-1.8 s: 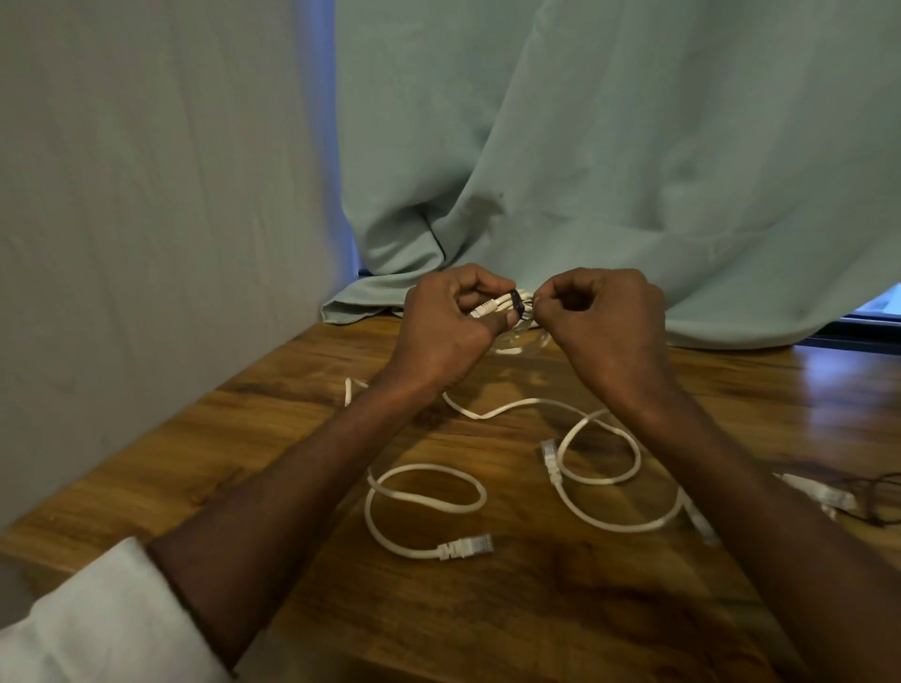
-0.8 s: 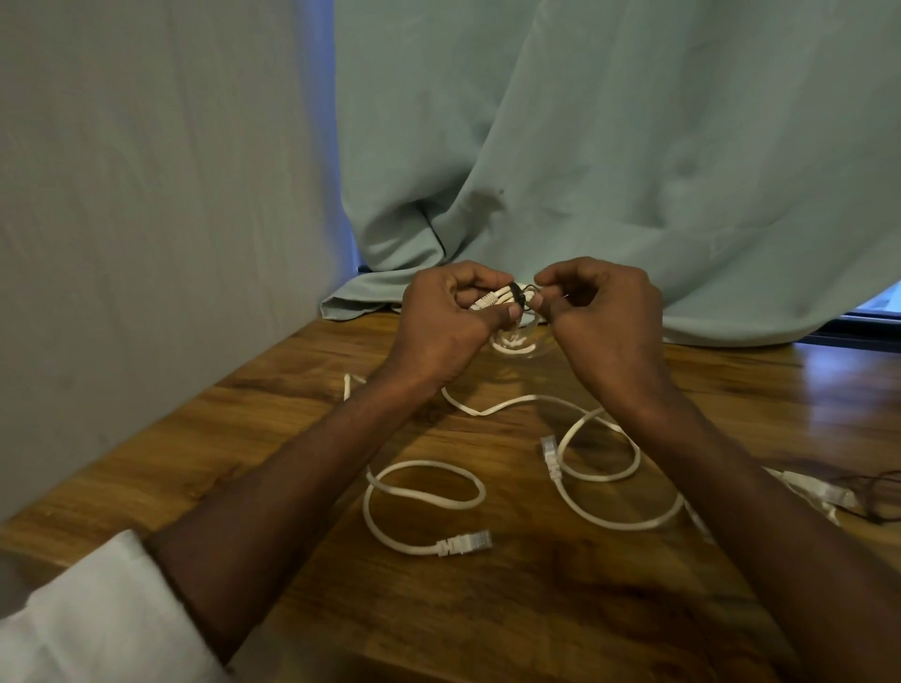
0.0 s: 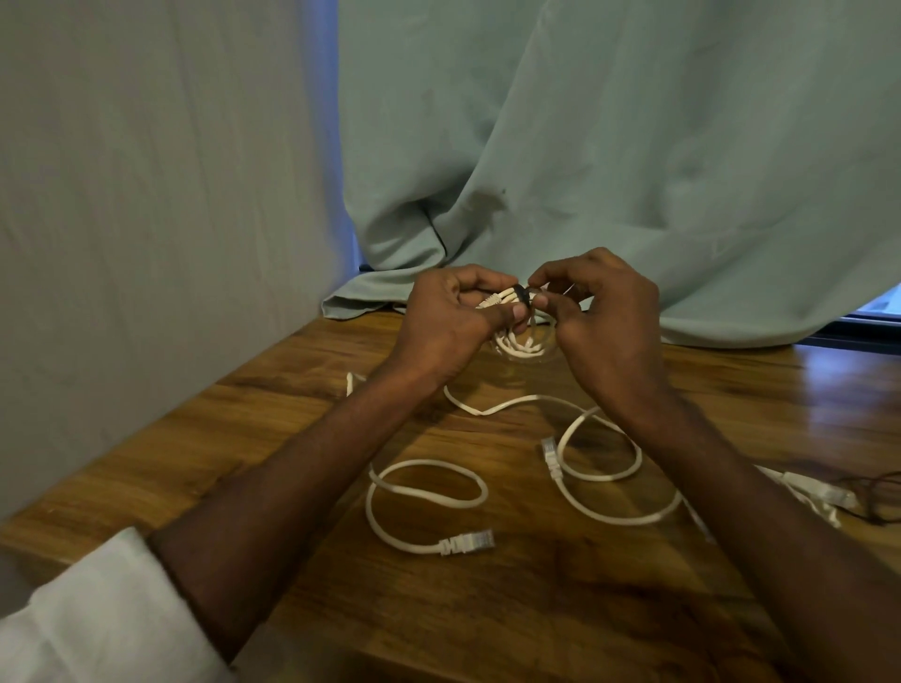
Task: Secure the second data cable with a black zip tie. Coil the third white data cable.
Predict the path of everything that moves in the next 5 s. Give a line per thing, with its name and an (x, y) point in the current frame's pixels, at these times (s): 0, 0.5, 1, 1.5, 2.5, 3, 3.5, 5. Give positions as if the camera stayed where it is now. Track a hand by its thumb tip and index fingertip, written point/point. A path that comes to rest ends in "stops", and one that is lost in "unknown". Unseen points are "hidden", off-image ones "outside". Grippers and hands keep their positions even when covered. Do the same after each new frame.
coiled white data cable with black tie: (520, 323) (514, 322) (518, 322) (517, 323) (535, 302) (530, 307) (532, 307) (879, 531)
left hand: (515, 314)/(511, 289) (514, 311)/(509, 291) (518, 310)/(513, 291) (515, 312)/(511, 292) (516, 290)/(526, 280) (499, 280)/(522, 273) (498, 265)/(545, 281) (761, 497)/(743, 479)
right hand: (541, 295)/(532, 281) (538, 294)/(531, 285) (542, 287)/(536, 278) (539, 288)/(527, 280) (549, 282)/(532, 277) (550, 277)/(528, 282) (559, 270)/(517, 279) outside

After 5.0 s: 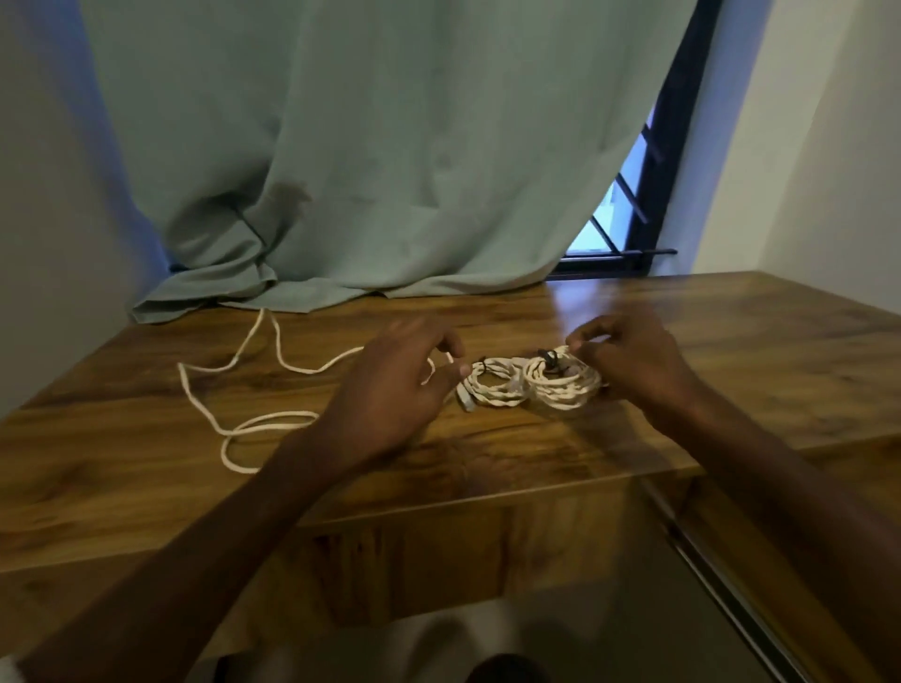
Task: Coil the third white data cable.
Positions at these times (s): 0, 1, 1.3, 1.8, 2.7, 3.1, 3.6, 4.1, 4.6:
white data cable: (275, 387) (275, 387) (275, 387) (214, 318) (288, 259) (264, 258) (251, 264) (260, 245) (211, 281)
left hand: (469, 367)/(463, 361) (427, 390)/(410, 348) (318, 421)/(277, 400) (230, 285)/(236, 282) (307, 305)/(296, 260) (240, 254)/(261, 271) (242, 266)/(250, 283) (208, 215)/(240, 219) (199, 226)/(243, 223)
right hand: (575, 341)/(569, 342) (490, 390)/(504, 344) (410, 374)/(391, 355) (249, 305)/(240, 320) (319, 260)/(303, 236) (316, 254)/(287, 245) (298, 267)/(274, 252) (308, 255)/(289, 258) (231, 324)/(262, 353)

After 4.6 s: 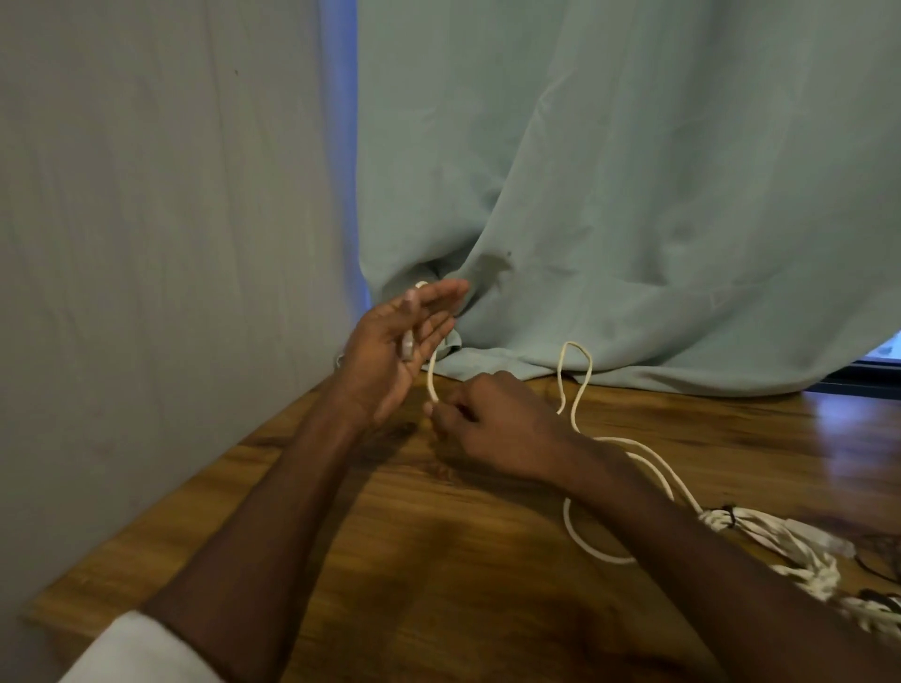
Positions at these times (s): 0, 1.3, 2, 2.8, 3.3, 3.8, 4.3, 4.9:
white data cable: (434, 373) (459, 398) (481, 409) (468, 355) (467, 371) (527, 385) (491, 399) (474, 402)
left hand: (416, 294)/(454, 293) (415, 306)/(422, 303) (460, 338)/(467, 368) (425, 352)/(415, 378) (427, 353)/(421, 365) (458, 382)/(438, 400) (455, 357)/(443, 374) (479, 361)/(461, 384)
right hand: (425, 403)/(449, 442) (453, 394)/(459, 423) (496, 350)/(482, 338) (528, 298)/(519, 291) (467, 429)/(452, 418) (609, 337)/(593, 328) (516, 347)/(496, 346) (499, 393)/(479, 332)

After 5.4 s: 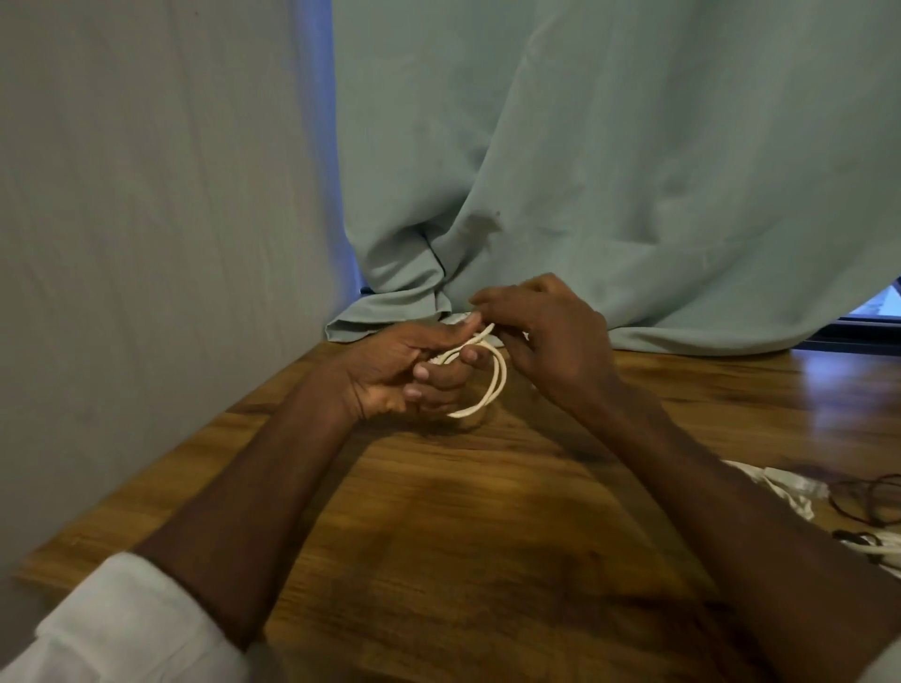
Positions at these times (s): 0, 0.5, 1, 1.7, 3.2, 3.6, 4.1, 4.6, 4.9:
white data cable: (472, 373) (462, 329) (424, 339) (453, 353) (436, 305) (431, 367) (471, 362) (437, 311) (437, 320)
left hand: (478, 322)/(469, 360) (422, 263)/(429, 281) (398, 255)/(426, 281) (464, 294)/(451, 342) (394, 253)/(405, 259) (427, 271)/(442, 306) (469, 292)/(463, 349) (410, 267)/(423, 291) (416, 274)/(419, 298)
right hand: (487, 321)/(467, 306) (464, 322)/(458, 324) (432, 386)/(419, 391) (493, 296)/(477, 296) (482, 327)/(474, 349) (420, 401)/(421, 410) (488, 293)/(488, 318) (512, 298)/(500, 316) (499, 326)/(491, 339)

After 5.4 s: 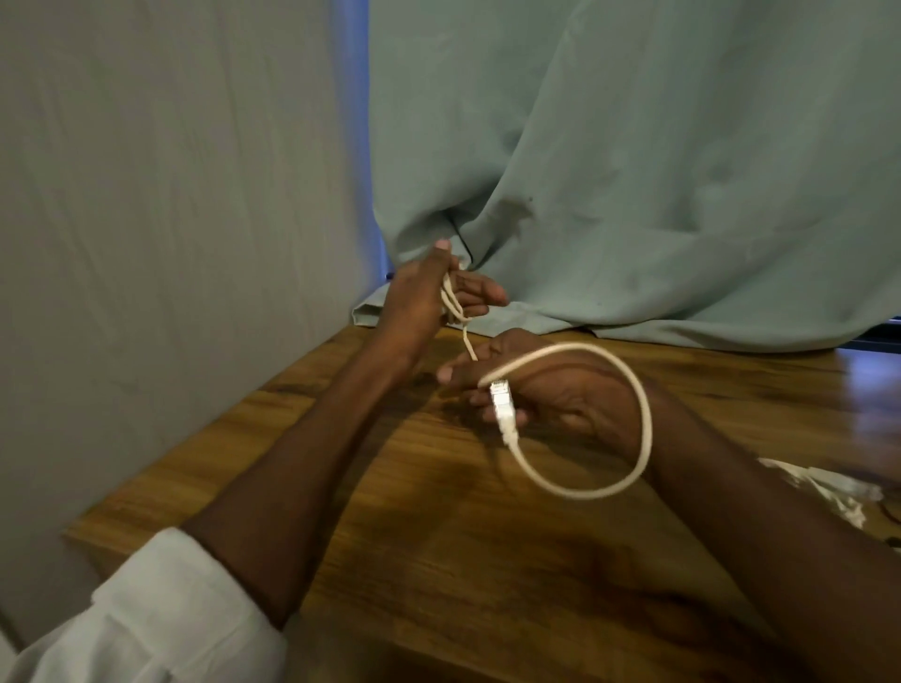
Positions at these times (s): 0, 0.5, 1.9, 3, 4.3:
white data cable: (462, 317) (484, 320) (504, 337) (492, 341) (514, 329)
left hand: (443, 244)/(470, 277) (483, 297)/(477, 338) (505, 276)/(509, 325) (489, 263)/(506, 344) (501, 289)/(513, 327)
right hand: (443, 380)/(447, 390) (517, 308)/(485, 308) (555, 268)/(547, 281) (538, 292)/(516, 286) (536, 281)/(529, 288)

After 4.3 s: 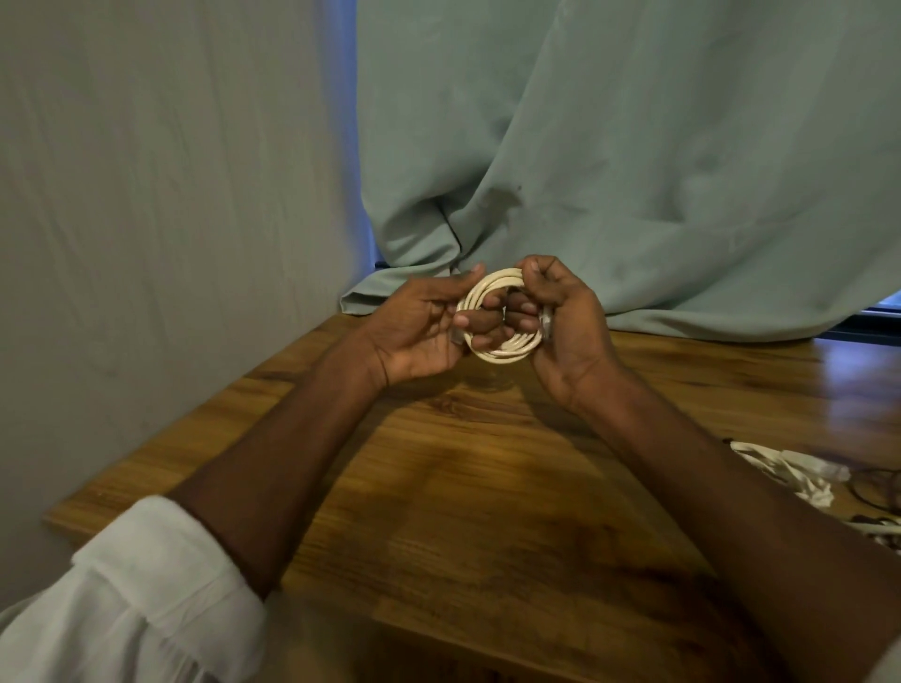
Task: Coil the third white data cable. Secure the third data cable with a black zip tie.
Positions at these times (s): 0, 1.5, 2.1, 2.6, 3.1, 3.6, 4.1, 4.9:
white data cable: (501, 315) (498, 311) (514, 310) (677, 349) (679, 392) (494, 341) (414, 312) (366, 304)
black zip tie: (876, 489) (876, 489) (876, 489) (893, 491) outside (748, 323) (443, 325) (481, 358)
left hand: (488, 276)/(499, 314) (485, 262)/(511, 304) (516, 263)/(520, 312) (669, 292)/(663, 344) (670, 328)/(672, 381) (475, 290)/(492, 340) (386, 270)/(417, 307) (327, 263)/(367, 307)
right hand: (523, 268)/(516, 275) (527, 278)/(508, 286) (542, 278)/(524, 288) (768, 265)/(746, 274) (881, 464)/outside (703, 278)/(697, 310) (457, 325)/(446, 331) (506, 340)/(503, 324)

